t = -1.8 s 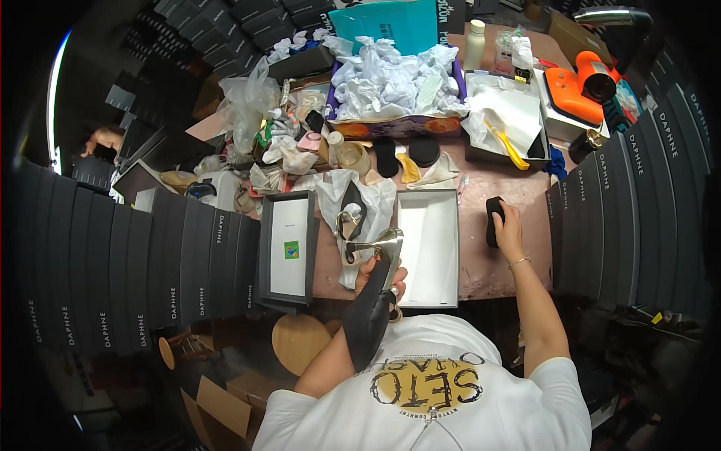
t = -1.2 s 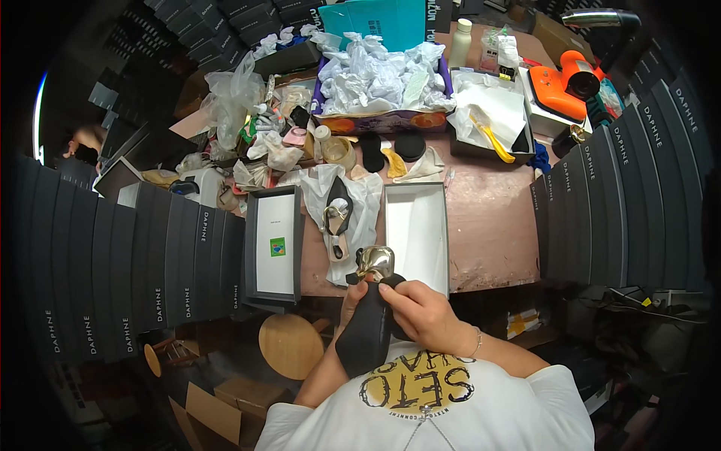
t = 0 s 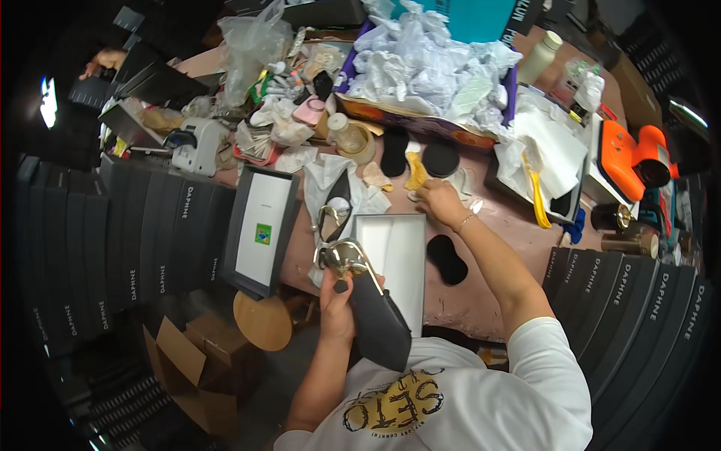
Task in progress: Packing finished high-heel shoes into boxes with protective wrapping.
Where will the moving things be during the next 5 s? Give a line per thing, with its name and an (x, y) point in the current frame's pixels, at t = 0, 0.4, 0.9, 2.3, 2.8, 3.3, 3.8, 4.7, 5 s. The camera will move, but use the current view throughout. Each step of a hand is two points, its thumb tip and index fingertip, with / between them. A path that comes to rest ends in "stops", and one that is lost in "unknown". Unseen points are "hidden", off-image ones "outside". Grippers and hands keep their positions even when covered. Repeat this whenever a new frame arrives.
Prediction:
black high-heel shoe with gold heel: (370, 304) (357, 313) (339, 329) (345, 320) (348, 328) (349, 328) (348, 331) (348, 325) (350, 319)
small white wiping cloth: (451, 187) (427, 204) (283, 296) (334, 318) (318, 313) (315, 332) (317, 319) (330, 329) (305, 301)
left hand: (351, 280)/(350, 256) (325, 289)/(358, 281) (311, 305)/(343, 278) (309, 297)/(342, 280) (320, 306)/(343, 274) (314, 304)/(346, 281) (316, 307)/(345, 281) (320, 305)/(349, 279) (319, 297)/(348, 270)
right hand: (420, 206)/(422, 198) (434, 182)/(435, 178) (335, 304)/(320, 289) (371, 308)/(364, 298) (355, 315)/(338, 299) (349, 319)/(332, 311) (350, 315)/(336, 304) (357, 303)/(357, 297) (340, 291)/(339, 282)

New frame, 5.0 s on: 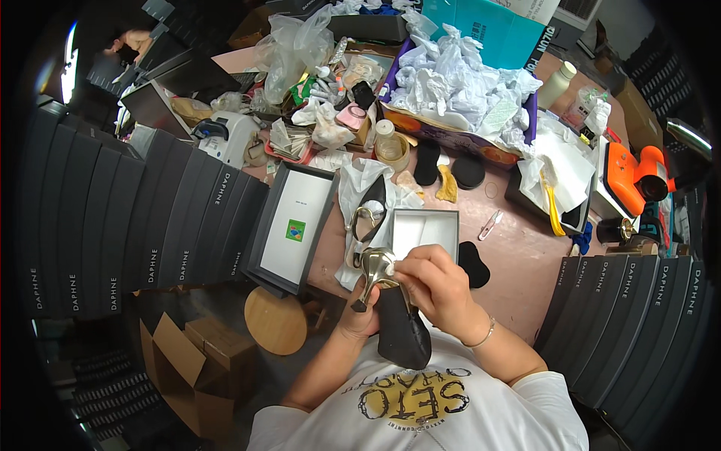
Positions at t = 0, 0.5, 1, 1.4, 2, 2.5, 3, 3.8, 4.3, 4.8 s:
black high-heel shoe with gold heel: (394, 310) (391, 297) (383, 282) (376, 283) (378, 296) (410, 318) (414, 323) (403, 343) (406, 342) (405, 338)
small white wiping cloth: (395, 269) (414, 200) (419, 189) (454, 166) (406, 165) (436, 290) (431, 286) (407, 311) (414, 323) (414, 316)
clear bottle with white cap: (389, 141) (389, 141) (383, 143) (431, 132) (387, 144) stops
left hand: (369, 287)/(392, 265) (371, 271)/(387, 257) (363, 255)/(382, 243) (353, 266)/(382, 250) (351, 270)/(384, 264) (394, 293)/(411, 266) (397, 296)/(414, 269) (382, 318)/(395, 287) stops
right hand: (399, 276)/(401, 266) (403, 165)/(401, 159) (391, 136)/(391, 124) (464, 133)/(476, 130) (404, 149)/(401, 141) (428, 311)/(424, 295) (433, 308)/(431, 293) (415, 323)/(409, 316) (419, 332)/(414, 324) (421, 327)/(417, 318)

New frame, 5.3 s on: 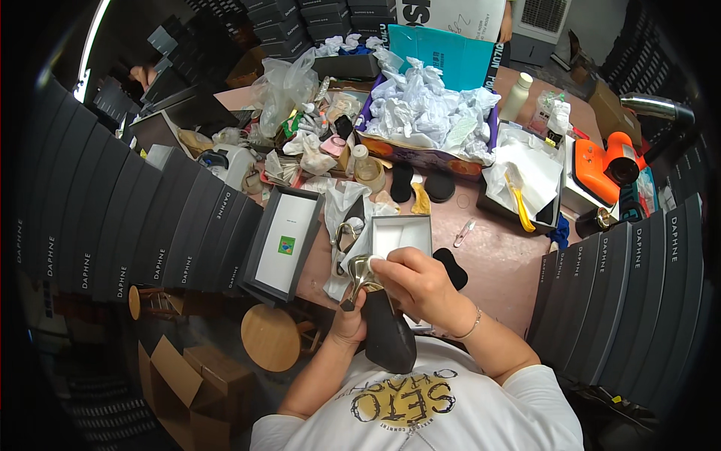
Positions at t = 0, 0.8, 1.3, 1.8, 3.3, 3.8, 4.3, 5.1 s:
black high-heel shoe with gold heel: (382, 318) (394, 331) (372, 337) (364, 311) (399, 372) (407, 382) hidden hidden
black peanut-shaped sponge: (451, 267) (383, 267) (488, 265) stops
small white wiping cloth: (375, 264) (453, 220) stops
white translucent shoe bag: hidden hidden hidden hidden (404, 263) (394, 303) (421, 326) (509, 323)
left hand: (359, 291)/(378, 272) (369, 283)/(382, 271) (367, 337)/(372, 317) (346, 303)/(359, 286) (360, 295)/(365, 277) (375, 340)/(404, 333) (392, 381)/(425, 378) (439, 390)/(469, 378)
right hand: (391, 273)/(381, 259) (420, 278)/(403, 258) (365, 332)/(357, 275) (366, 360)/(373, 326) (422, 412)/(401, 386) (429, 399)/(404, 392) (417, 384)/(430, 364) (508, 328)/(514, 318)

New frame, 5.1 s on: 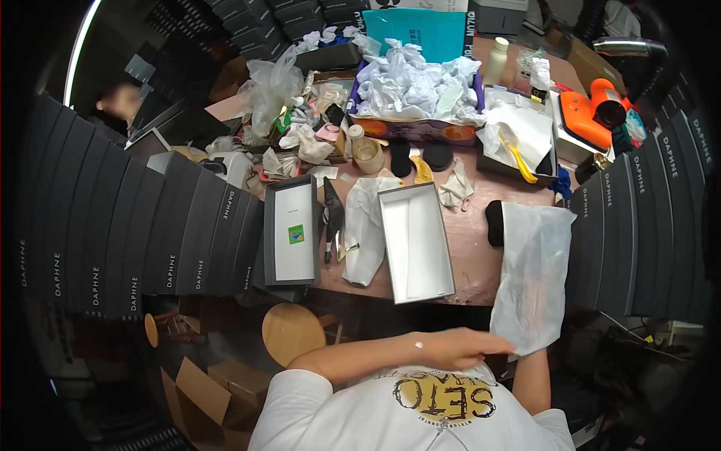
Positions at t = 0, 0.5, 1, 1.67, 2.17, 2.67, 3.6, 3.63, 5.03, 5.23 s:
black high-heel shoe with gold heel: (332, 216) (338, 212) (384, 212) (470, 240) (308, 244) (360, 254) (398, 265) (398, 264) (457, 255) (501, 262)
white translucent shoe bag: (364, 229) (364, 229) (364, 229) (372, 202) (326, 187) (326, 187) (326, 187) (326, 187) (387, 197) (416, 188)
grey shoe box base with white interior: (416, 242) (411, 233) (410, 211) stops
crumpled white paper wad: (358, 204) (358, 204) (358, 204) (358, 204) (358, 204) (393, 248) (409, 256) (408, 256) hidden hidden
left hand: (478, 352)/(506, 334) (345, 238)/(335, 229) (380, 253)/(379, 241) (365, 178)/(367, 177) (284, 229)/(321, 232) (350, 233)/(379, 238) (389, 236)/(409, 246) (390, 237)/(410, 247) (376, 196)/(377, 211) (402, 204)/(394, 200)
right hand: (532, 282)/(536, 272) (449, 301)/(450, 282) (411, 260)/(404, 246) (461, 303)/(473, 275) (410, 244)/(419, 232) (394, 252)/(396, 234) (407, 266)/(405, 252) (407, 264)/(406, 249) (453, 292)/(467, 250) (504, 300)/(500, 239)

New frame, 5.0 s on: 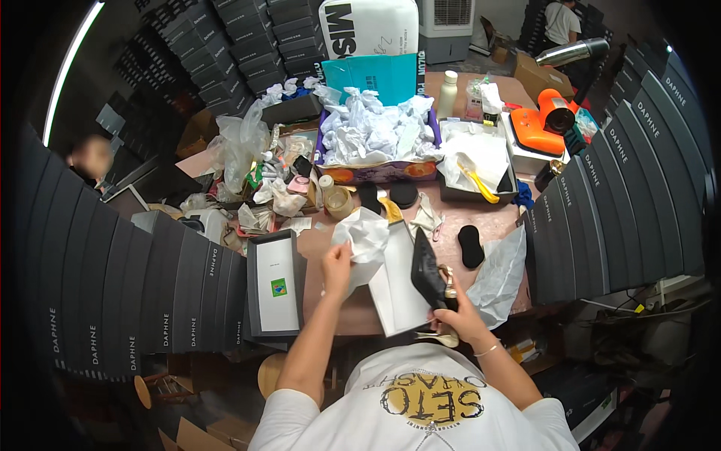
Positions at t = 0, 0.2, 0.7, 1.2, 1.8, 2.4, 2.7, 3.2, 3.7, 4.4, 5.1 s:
black high-heel shoe with gold heel: (433, 282) (460, 278) (387, 346) (394, 360) (405, 362) hidden hidden hidden hidden hidden hidden
white translucent shoe bag: (362, 241) (386, 230) (351, 318) (340, 341) (369, 349) (416, 314) (422, 286) (431, 279) (468, 285) (394, 324) (391, 314)
white paper box liner: (398, 288) (398, 288) (398, 288) (398, 288) (398, 288) (398, 288) (398, 288) (398, 288) (389, 265) (397, 261) (399, 265)
left hand: (350, 241)/(352, 255) (376, 245)/(368, 243) (338, 351)/(339, 331) (356, 344)/(358, 337) (368, 363)/(376, 359) (447, 398)/(457, 387) (383, 310)/(391, 295) (423, 325)/(421, 306) (394, 280)/(401, 276) (408, 288)/(417, 283) (407, 290)/(407, 278)
right hand: (435, 317)/(442, 277) (482, 312)/(469, 260) (386, 360)/(389, 329) (409, 352)/(394, 356) (418, 362)/(399, 355) (413, 303)/(407, 288) (415, 310)/(405, 294) (440, 302)/(441, 285) (463, 305)/(476, 283) (395, 321)/(403, 298) (508, 296)/(509, 278)

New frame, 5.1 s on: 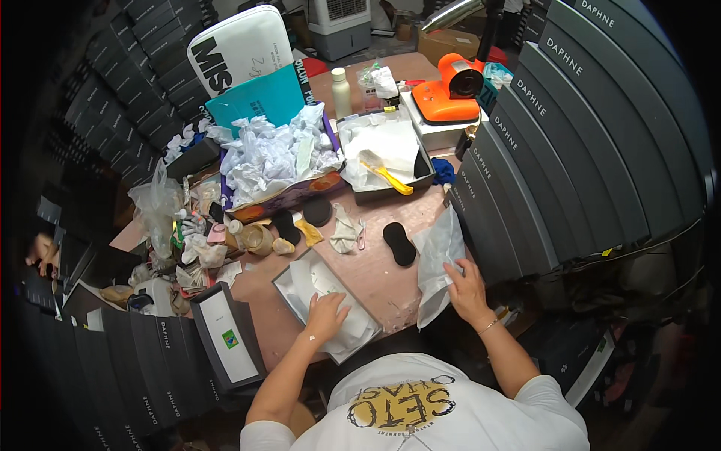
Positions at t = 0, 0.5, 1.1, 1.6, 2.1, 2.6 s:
white translucent shoe bag: (439, 264) (417, 264) (361, 292) (325, 302) (324, 301) hidden
grey shoe box base with white interior: (324, 302) (324, 302) (324, 302) (324, 302) (309, 316) (318, 314)
grey Daphne shoe box lid: (226, 336) (226, 336) (226, 336) (226, 336) (258, 320) (316, 299)
white paper box liner: (321, 293) (305, 328) hidden hidden hidden hidden
left hand: (347, 307)/(344, 294) (379, 293)/(401, 286) (319, 292)/(291, 271) (274, 344)/(252, 338) (273, 369)/(277, 355) (302, 326)/(311, 323)
right hand: (451, 284)/(447, 266) (392, 345)/(373, 343) (396, 333)/(388, 296) (342, 301)/(332, 286) (331, 297)/(329, 278) (330, 293)/(343, 288)

